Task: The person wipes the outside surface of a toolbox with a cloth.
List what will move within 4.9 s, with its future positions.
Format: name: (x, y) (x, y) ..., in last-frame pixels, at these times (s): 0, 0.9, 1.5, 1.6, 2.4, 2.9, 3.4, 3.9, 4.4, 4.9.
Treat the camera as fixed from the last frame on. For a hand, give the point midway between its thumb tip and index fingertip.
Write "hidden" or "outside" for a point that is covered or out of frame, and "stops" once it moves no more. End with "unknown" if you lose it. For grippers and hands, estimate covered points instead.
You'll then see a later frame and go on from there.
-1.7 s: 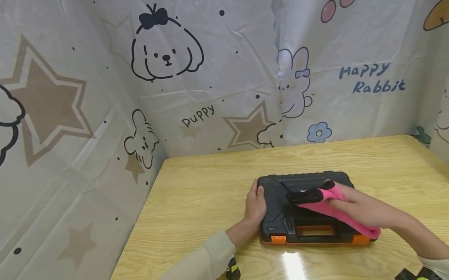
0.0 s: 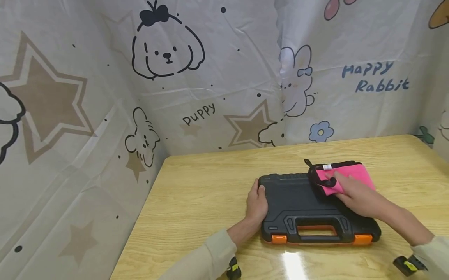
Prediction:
pink cloth with black trim: (342, 178) (353, 208) (356, 213) (351, 211) (288, 222) (289, 230) (295, 232) (313, 233) (325, 236) (336, 236)
right hand: (321, 182) (332, 211) (332, 214) (330, 213) (267, 231) (261, 250) (269, 257) (286, 260) (300, 264) (312, 268)

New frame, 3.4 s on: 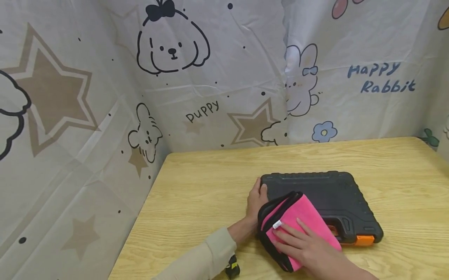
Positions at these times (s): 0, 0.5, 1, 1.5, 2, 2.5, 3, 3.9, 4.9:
pink cloth with black trim: (297, 231) (315, 233) (327, 236) (339, 236) (353, 237) (363, 238) (380, 240) (409, 233) (414, 206)
right hand: (271, 255) (288, 259) (301, 263) (314, 267) (329, 266) (343, 268) (359, 268) (394, 246) (404, 204)

